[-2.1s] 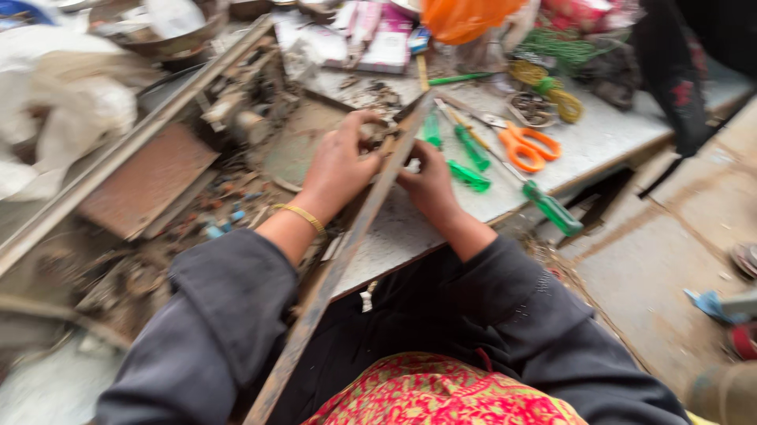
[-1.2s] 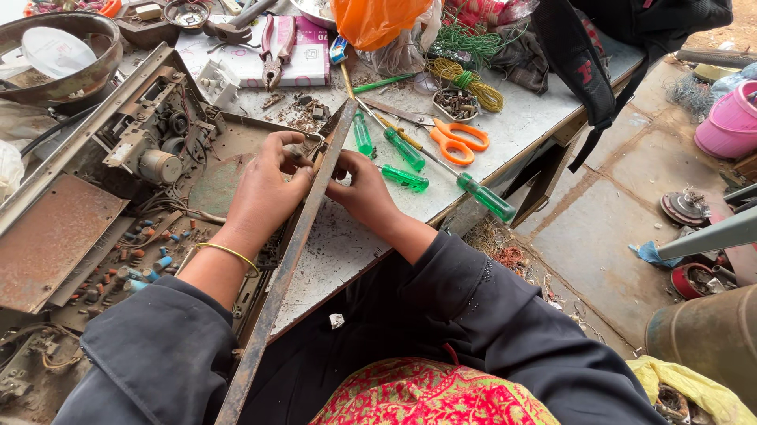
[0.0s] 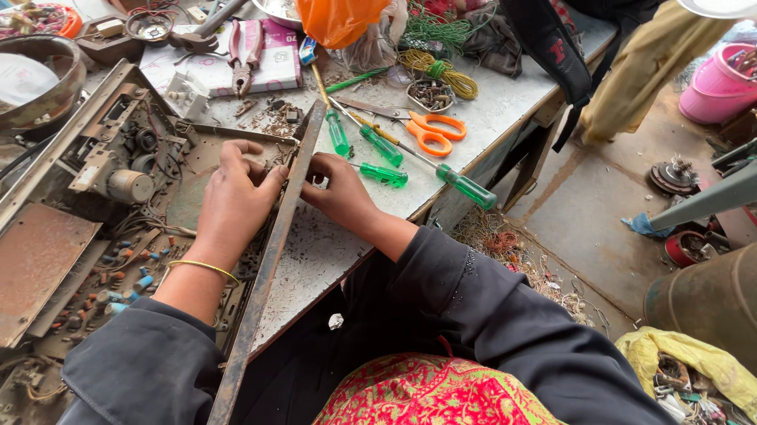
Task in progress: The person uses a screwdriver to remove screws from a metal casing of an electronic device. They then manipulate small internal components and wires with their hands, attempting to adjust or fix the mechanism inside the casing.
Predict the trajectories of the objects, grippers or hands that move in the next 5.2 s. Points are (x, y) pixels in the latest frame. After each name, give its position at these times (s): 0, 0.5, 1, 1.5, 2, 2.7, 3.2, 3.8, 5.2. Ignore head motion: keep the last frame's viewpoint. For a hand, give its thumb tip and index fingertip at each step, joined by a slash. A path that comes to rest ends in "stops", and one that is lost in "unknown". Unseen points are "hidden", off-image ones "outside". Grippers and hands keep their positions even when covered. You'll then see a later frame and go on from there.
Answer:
small wired metal component: (265, 169) (266, 175) (277, 167) hidden hidden (281, 175) stops
left hand: (283, 171)/(255, 154) (284, 178)/(268, 180) (291, 171)/(288, 160) (281, 163)/(280, 149) (266, 196)/(267, 178) (279, 185)/(276, 182) stops
right hand: (295, 185)/(297, 171) (297, 182)/(300, 171) (312, 182)/(307, 170) (336, 160)/(338, 165) (331, 205)/(332, 195) (300, 194)/(297, 178) (296, 194)/(298, 176) (294, 195)/(295, 178) (296, 198)/(301, 177)

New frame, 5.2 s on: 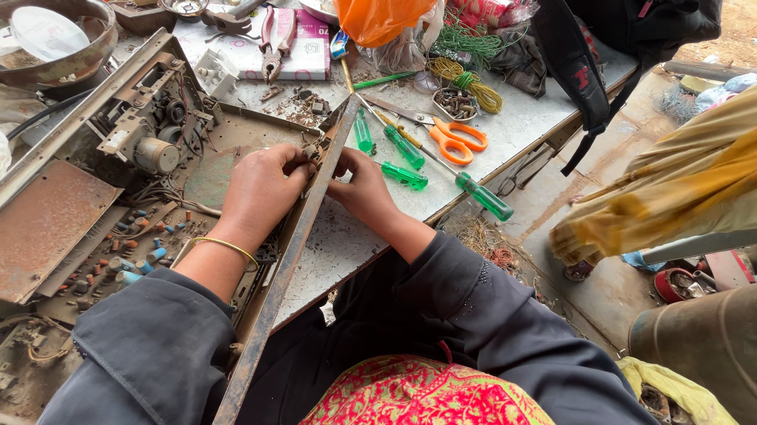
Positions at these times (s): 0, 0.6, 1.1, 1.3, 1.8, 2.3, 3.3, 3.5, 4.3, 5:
left hand: (309, 167)/(304, 160) (309, 166)/(300, 162) (312, 165)/(296, 163) (311, 166)/(290, 165) (312, 164)/(291, 170) (310, 165)/(295, 166) (302, 168)/(301, 163) (300, 169)/(300, 165) stops

